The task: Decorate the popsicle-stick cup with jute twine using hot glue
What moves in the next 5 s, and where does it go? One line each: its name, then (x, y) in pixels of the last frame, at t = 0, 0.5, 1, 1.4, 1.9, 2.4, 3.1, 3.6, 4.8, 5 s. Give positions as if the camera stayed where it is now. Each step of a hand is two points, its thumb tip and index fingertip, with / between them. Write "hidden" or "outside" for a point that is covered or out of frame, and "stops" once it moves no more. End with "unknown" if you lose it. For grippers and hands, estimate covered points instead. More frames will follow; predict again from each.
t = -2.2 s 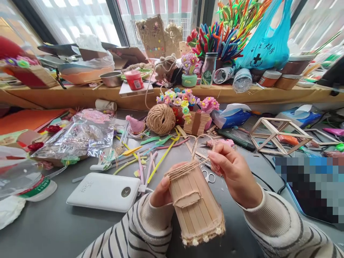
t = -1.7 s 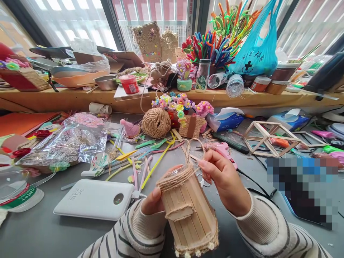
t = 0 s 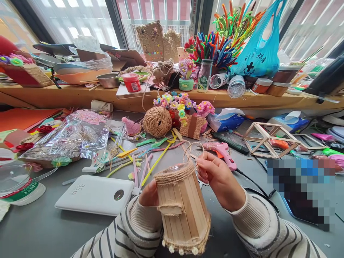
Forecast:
popsicle-stick cup: (185, 200) (186, 193) (185, 194) (186, 189) (189, 182) (187, 189) (184, 198) (185, 201) stops
jute twine strand: (193, 155) (191, 153) (192, 157) (195, 155) (202, 152) (196, 154) (193, 158) (193, 160) (212, 155) (216, 150)
right hand: (196, 159)/(204, 169) (192, 158)/(191, 164) (191, 160)/(194, 165) (195, 158)/(197, 163) (203, 155)/(202, 158) (197, 158)/(199, 164) (194, 166)/(196, 170) (196, 165)/(197, 167) (230, 138)/(231, 140) (237, 133)/(236, 134)

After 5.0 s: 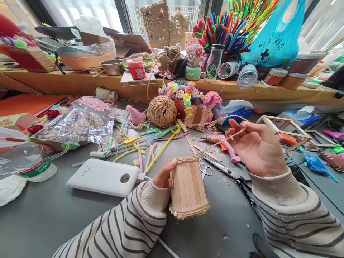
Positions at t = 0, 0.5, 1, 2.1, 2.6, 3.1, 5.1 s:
popsicle-stick cup: (189, 187) (189, 183) hidden (189, 183) (198, 171) (204, 166) (190, 187)
jute twine strand: (221, 141) (206, 145) hidden (188, 147) hidden hidden (186, 154)
left hand: (176, 159)/(195, 165) (178, 158)/(187, 159) unknown
right hand: (245, 124)/(245, 125) (210, 143)/(216, 130) (199, 224)/(181, 155) (200, 214)/(185, 150) (209, 192)/(200, 138) (215, 188)/(210, 129) (195, 163)/(190, 159)

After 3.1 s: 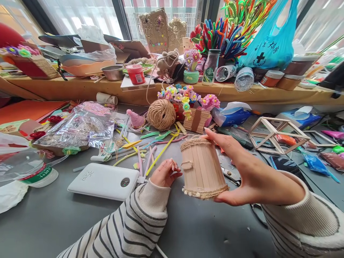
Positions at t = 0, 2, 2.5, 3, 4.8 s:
popsicle-stick cup: (202, 168) (190, 190) (189, 188) (183, 189) (181, 186)
jute twine strand: hidden (185, 157) (185, 158) (178, 153) (158, 170)
right hand: (214, 191)/(207, 132) (194, 165)/(189, 161) (194, 165)/(189, 161) (182, 151)/(179, 150) (205, 139)/(198, 136)

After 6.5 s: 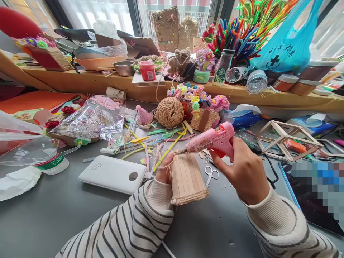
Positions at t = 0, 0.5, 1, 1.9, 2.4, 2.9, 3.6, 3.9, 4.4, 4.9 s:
pink hot glue gun: (214, 140) (213, 141) (213, 141) (214, 140) (214, 140) (216, 139) (220, 137) (221, 136) (224, 135) (228, 133)
right hand: (212, 151)/(223, 139) (211, 153)/(222, 143) (211, 153)/(222, 138) (214, 151)/(224, 139) (216, 151)/(224, 138) (218, 149)/(227, 138) (221, 147)/(231, 134) (224, 146)/(233, 133) (225, 146)/(235, 134) (231, 145)/(240, 134)

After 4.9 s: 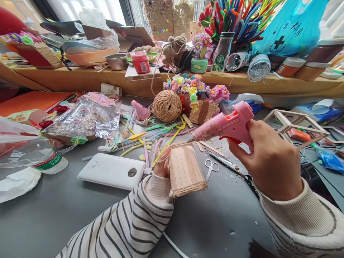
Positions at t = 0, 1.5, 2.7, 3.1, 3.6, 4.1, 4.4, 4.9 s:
right hand: (230, 137)/(239, 125) (232, 136)/(242, 127) (235, 136)/(241, 126) stops

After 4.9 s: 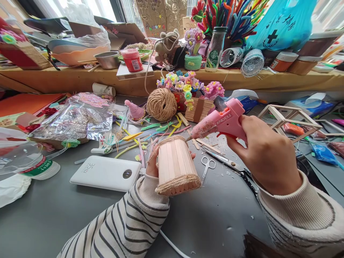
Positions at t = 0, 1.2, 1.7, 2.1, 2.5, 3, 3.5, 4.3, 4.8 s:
popsicle-stick cup: (176, 166) (183, 170) (186, 174) (188, 176) (191, 180) (189, 179) (189, 179) (190, 184) (188, 186)
jute twine strand: (153, 154) (156, 163) (163, 174) (177, 174) (195, 163) (205, 148) (203, 146) (200, 151) (200, 151)
pink hot glue gun: (221, 121) (229, 132) stops
right hand: (231, 133)/(234, 123) (224, 134)/(236, 133) (184, 182)/(173, 176) (187, 178)/(185, 180) (204, 159)/(212, 164) (213, 139)/(222, 148) (217, 134)/(221, 140) (212, 138)/(218, 145) (211, 139)/(218, 146)

